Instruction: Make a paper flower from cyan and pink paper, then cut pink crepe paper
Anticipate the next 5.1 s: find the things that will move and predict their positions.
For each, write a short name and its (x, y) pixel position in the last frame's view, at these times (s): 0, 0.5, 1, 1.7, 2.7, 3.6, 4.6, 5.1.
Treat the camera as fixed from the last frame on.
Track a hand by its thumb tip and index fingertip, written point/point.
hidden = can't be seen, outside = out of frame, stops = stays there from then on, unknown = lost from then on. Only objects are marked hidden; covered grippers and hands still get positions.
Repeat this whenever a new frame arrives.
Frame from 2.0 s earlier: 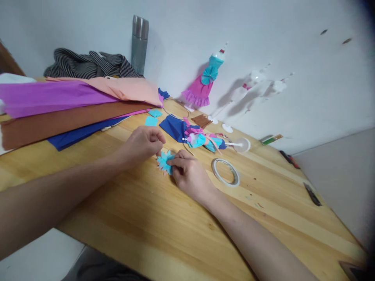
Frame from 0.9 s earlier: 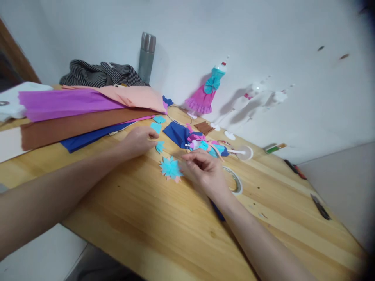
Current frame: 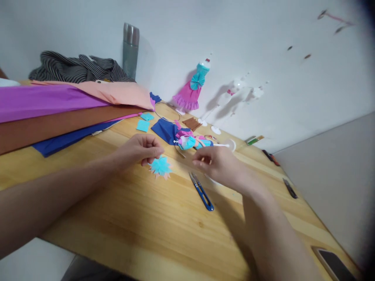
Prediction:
blue thread snips: (202, 192) (190, 174) (178, 165) (174, 163) hidden (189, 170) (188, 170) hidden
left hand: (167, 154)/(158, 156) (170, 160)/(168, 160) (172, 166)/(171, 164) (170, 159)/(166, 165) (165, 164)/(163, 167) (166, 153)/(159, 163) (164, 165)/(162, 167) (164, 159)/(161, 162)
right hand: (194, 165)/(194, 168) (187, 171)/(195, 174) (174, 164)/(179, 169) (171, 163)/(180, 170) (175, 160)/(172, 157) (176, 161)/(175, 171) (171, 163)/(168, 165) (172, 161)/(167, 158)

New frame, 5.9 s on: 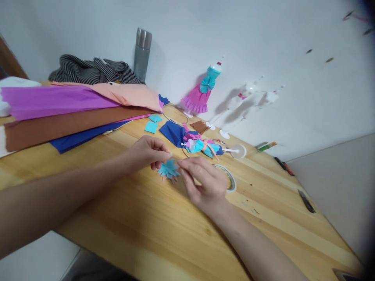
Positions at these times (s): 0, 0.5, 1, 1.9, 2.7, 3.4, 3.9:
blue thread snips: hidden (194, 176) (194, 176) (215, 188) stops
left hand: (172, 158)/(168, 161) (170, 170)/(169, 175) (166, 159)/(175, 152) (158, 161)/(163, 171) (159, 166)/(159, 172) (157, 161)/(161, 169) (159, 158)/(165, 165)
right hand: (183, 169)/(174, 164) (182, 168)/(179, 174) (181, 174)/(180, 181) (170, 171)/(168, 174) stops

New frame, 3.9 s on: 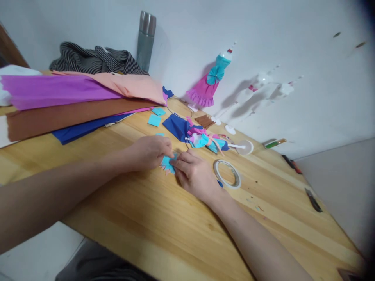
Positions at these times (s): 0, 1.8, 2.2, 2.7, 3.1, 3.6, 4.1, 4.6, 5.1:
cyan paper petal piece: (160, 135) (160, 137) (172, 139) (185, 153) (181, 151) (181, 148) (175, 158) stops
left hand: (162, 151)/(168, 159) (157, 135)/(157, 136) (169, 141)/(165, 144) (188, 150)/(181, 161) (183, 157)/(178, 160) (175, 147)/(178, 144) (168, 157)/(171, 156) (166, 158)/(169, 160) (170, 161)/(174, 162)
right hand: (176, 166)/(169, 167) (182, 157)/(177, 146) (184, 155)/(185, 136) (186, 153)/(185, 148) (187, 154)/(186, 147) (187, 150)/(185, 144) (178, 159)/(175, 154) (179, 161)/(173, 158) (180, 160)/(174, 157)

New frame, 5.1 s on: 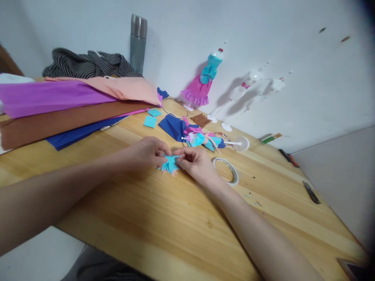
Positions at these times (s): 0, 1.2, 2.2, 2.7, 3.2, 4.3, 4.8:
cyan and pink paper flower: (170, 165) (167, 163) (169, 169) (170, 174) (167, 175) stops
cyan paper petal piece: (172, 161) (168, 159) (169, 168) (175, 163) (182, 157) (174, 164) (169, 171)
left hand: (166, 162)/(170, 163) (160, 157)/(164, 155) unknown
right hand: (176, 160)/(170, 158) (180, 159)/(173, 161) (179, 160)/(171, 160) (184, 156)/(180, 154) (193, 152)/(189, 147) (176, 166)/(177, 157) (170, 171)/(172, 170)

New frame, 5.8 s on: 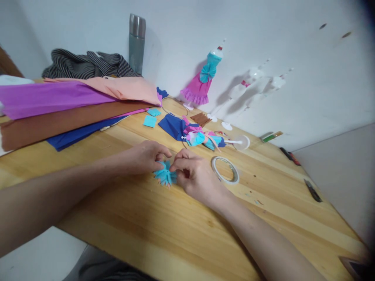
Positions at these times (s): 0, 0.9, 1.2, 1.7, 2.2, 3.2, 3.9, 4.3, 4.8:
cyan and pink paper flower: (165, 174) (163, 171) (165, 176) (168, 176) (165, 172) (173, 143) (177, 150) (189, 150) (185, 151)
left hand: (163, 168)/(171, 167) (160, 150)/(168, 147) (152, 166)/(162, 177) (152, 170)/(158, 180) (154, 150)/(160, 157) (175, 144)/(177, 145) (175, 146)/(177, 145) (180, 159)/(181, 138) (180, 155)/(175, 153)
right hand: (181, 172)/(169, 174) (177, 179)/(172, 184) (179, 181)/(170, 183) (176, 169)/(169, 172) (174, 171)/(171, 168) (184, 156)/(185, 158) (177, 153)/(177, 156) (199, 155)/(191, 152) (183, 159)/(187, 145)

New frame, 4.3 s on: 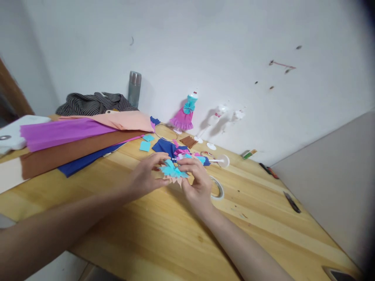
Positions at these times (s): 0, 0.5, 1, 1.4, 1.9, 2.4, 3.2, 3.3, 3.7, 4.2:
cyan and pink paper flower: (173, 172) (170, 173) (167, 177) (166, 178) (166, 176) stops
left hand: (170, 179)/(170, 162) (169, 175)/(166, 174) (165, 179)/(161, 183) (168, 180)/(163, 185) (167, 172)/(162, 184) (168, 169)/(163, 182) (166, 171)/(163, 182) (166, 172)/(163, 183) (166, 174)/(161, 182) (163, 182)/(162, 187)
right hand: (184, 175)/(177, 173) (172, 179)/(174, 168) (173, 173)/(173, 166) (173, 173)/(172, 167) (178, 170)/(179, 164) (166, 180)/(166, 174) (171, 172)/(170, 180) (169, 176)/(168, 182) (170, 174)/(170, 182) (168, 178)/(169, 182)

